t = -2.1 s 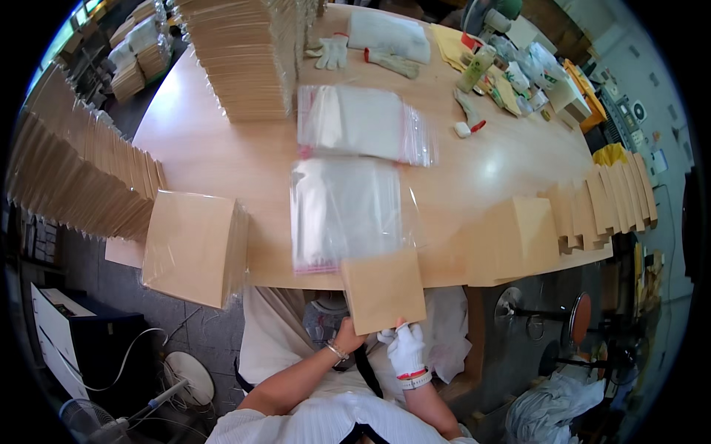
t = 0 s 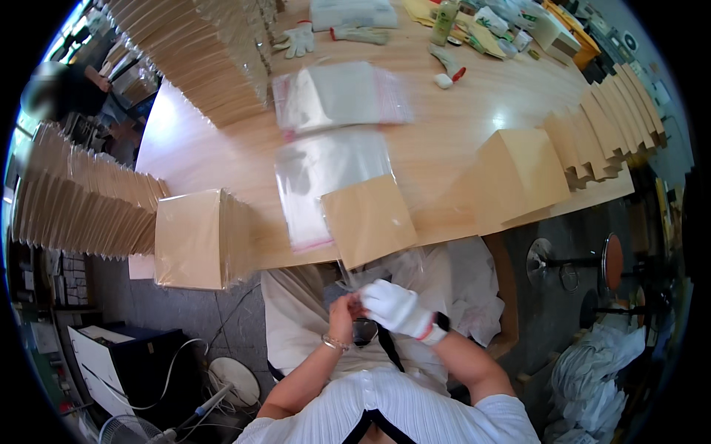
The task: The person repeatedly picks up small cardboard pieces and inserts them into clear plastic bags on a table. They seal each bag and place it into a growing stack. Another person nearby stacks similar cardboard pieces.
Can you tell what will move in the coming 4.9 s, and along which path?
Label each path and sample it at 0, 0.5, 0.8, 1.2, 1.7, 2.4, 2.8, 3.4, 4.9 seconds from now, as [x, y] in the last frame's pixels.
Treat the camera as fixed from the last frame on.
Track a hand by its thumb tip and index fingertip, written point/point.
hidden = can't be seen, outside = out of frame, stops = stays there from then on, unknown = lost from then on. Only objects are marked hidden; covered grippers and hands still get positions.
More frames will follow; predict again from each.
bundle of brown cardboard sheets: [369, 220] [368, 223] [370, 233] [367, 237] [364, 244] [370, 229] [183, 234] [187, 234] [175, 241]
clear plastic bag: [371, 226] [369, 229] [371, 238] [367, 238] [364, 244] [370, 229] [183, 234] [187, 234] [175, 241]
left hand: [346, 293]/[362, 292] [335, 289]/[347, 281] [337, 294]/[340, 288] [327, 262]/[331, 272] [344, 295]/[350, 271] [355, 263]/[348, 252] [163, 269]/[159, 241] [153, 243]/[168, 237] [515, 248]/[529, 235]
right hand: [377, 307]/[378, 301] [417, 270]/[419, 261] [426, 275]/[424, 273] [414, 245]/[419, 254] [340, 204]/[337, 203] [422, 236]/[419, 215] [237, 255]/[225, 235] [203, 238]/[226, 210] [529, 227]/[540, 209]

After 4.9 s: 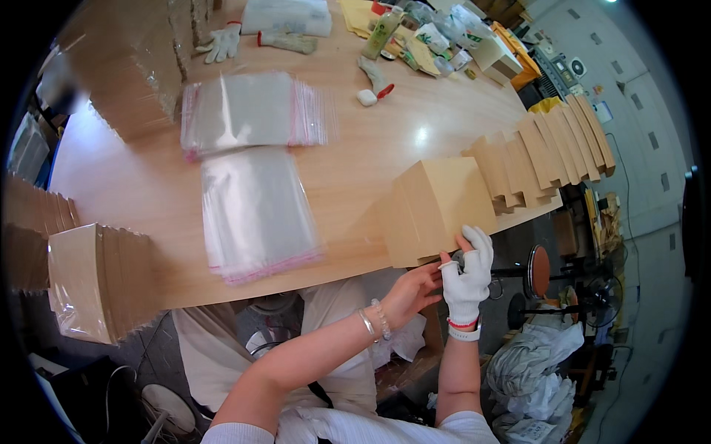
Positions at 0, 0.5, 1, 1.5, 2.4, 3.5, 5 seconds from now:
bundle of brown cardboard sheets: [459, 201] [456, 200] [456, 199] [452, 199] [445, 204] [445, 202] [241, 271]
left hand: [432, 281]/[448, 265] [433, 272]/[452, 255] [431, 285]/[445, 264] [439, 246]/[450, 246] [432, 246]/[447, 249] [429, 253]/[429, 264] [219, 288]/[206, 259]
right hand: [447, 259]/[460, 241] [448, 258]/[459, 241] [460, 258]/[466, 237] [466, 254]/[473, 230] [445, 268]/[462, 236] [462, 258]/[468, 229] [282, 273]/[276, 228]

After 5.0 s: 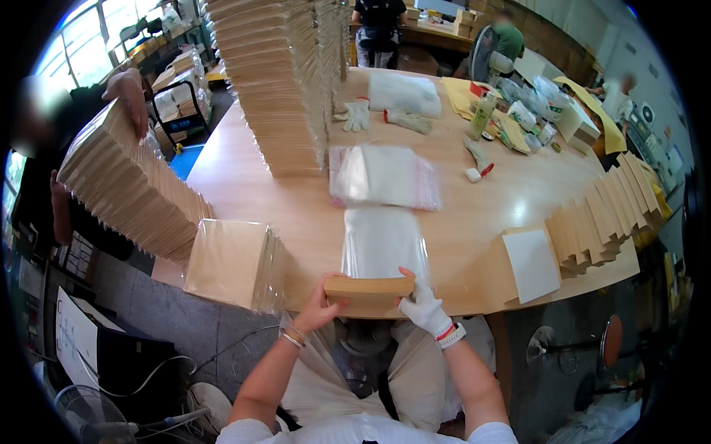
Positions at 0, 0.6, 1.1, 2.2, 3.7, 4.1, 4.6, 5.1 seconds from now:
bundle of brown cardboard sheets: [369, 293] [369, 297] [393, 321] [443, 325] [413, 316] [422, 310] [431, 311] [423, 328]
clear plastic bag: [383, 244] [383, 244] [383, 244] [383, 244] [387, 247] [388, 247] [390, 253] [401, 262]
left hand: [348, 302]/[344, 278] [347, 310]/[339, 289] [356, 319]/[357, 301] [373, 298]/[374, 287] [380, 281]/[382, 271] [382, 282]/[379, 287] [388, 304]/[390, 297] [413, 347]/[416, 340]
right hand: [401, 301]/[404, 267] [408, 304]/[409, 290] [427, 336]/[427, 316] [473, 336]/[465, 327] [448, 322]/[441, 318] [455, 322]/[448, 319] [457, 330]/[452, 327] [441, 355]/[436, 352]

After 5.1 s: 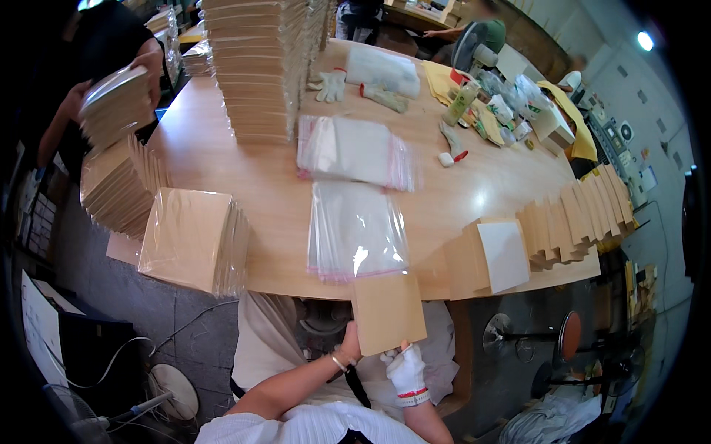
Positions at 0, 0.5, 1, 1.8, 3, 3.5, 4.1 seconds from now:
bundle of brown cardboard sheets: [389, 312] [372, 304] [371, 266] [364, 262] [360, 266] [367, 264] [353, 281]
clear plastic bag: [367, 242] [364, 247] [369, 258] [363, 262] [359, 266] [365, 264] [354, 275]
left hand: [377, 330]/[380, 323] [365, 334]/[368, 326] [365, 334]/[366, 331] [330, 321]/[330, 312] [315, 319]/[327, 325] [320, 318]/[329, 311] [311, 290]/[305, 293]
right hand: [408, 340]/[402, 336] [389, 335]/[386, 332] [383, 303]/[383, 299] [384, 320]/[384, 312] [422, 359]/[422, 357] [394, 314]/[395, 309] [390, 301]/[393, 306]

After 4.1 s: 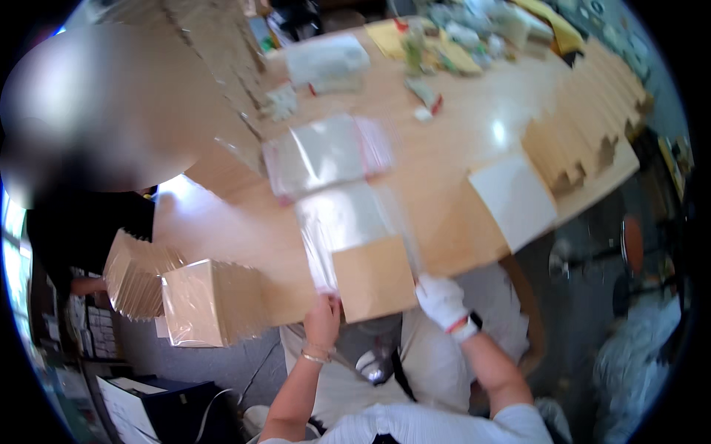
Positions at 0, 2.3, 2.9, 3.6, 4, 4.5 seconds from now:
bundle of brown cardboard sheets: [374, 279] [189, 291] stops
clear plastic bag: [374, 272] [189, 291] stops
white paper sheet: [513, 200] [578, 179] [485, 317] hidden hidden hidden
short stack of brown cardboard sheets: [498, 212] [498, 212] [498, 212] [508, 205] [517, 205] [499, 216]
left hand: [341, 298]/[337, 302] [496, 246]/[516, 236] [503, 238]/[519, 223] [466, 158]/[478, 167] [474, 158]/[483, 164] [518, 275]/[532, 265]
right hand: [422, 286]/[429, 289] [583, 205]/[581, 205] [502, 305]/[507, 303] [562, 209]/[554, 209] [572, 210]/[561, 209] [524, 256]/[530, 235]

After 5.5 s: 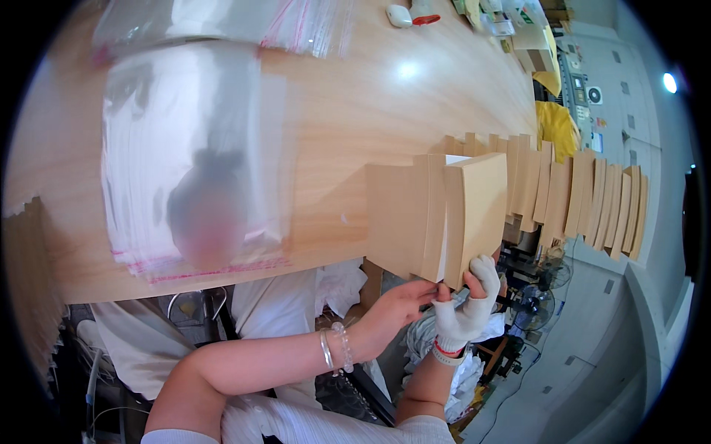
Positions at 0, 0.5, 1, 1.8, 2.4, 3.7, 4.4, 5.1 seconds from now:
bundle of brown cardboard sheets: [477, 216] [459, 243] [452, 222] [260, 296] [278, 237] [270, 289] [262, 261] [245, 214]
clear plastic bag: [193, 161] [193, 161] [199, 147] [202, 140] [195, 143] [232, 159] [249, 182] [245, 199]
left hand: [427, 308]/[448, 288] [193, 281]/[213, 257] [190, 223]/[188, 216] [193, 192]/[194, 181] [198, 201]/[204, 216] [251, 315]/[253, 307] [246, 301]/[249, 295] [250, 310]/[244, 284]
right hand: [444, 287]/[466, 272] [416, 311]/[435, 299] [460, 263]/[446, 251] [315, 324]/[310, 281] [320, 273]/[318, 264] [286, 332]/[281, 323] [274, 309]/[274, 302] [269, 281]/[266, 272]

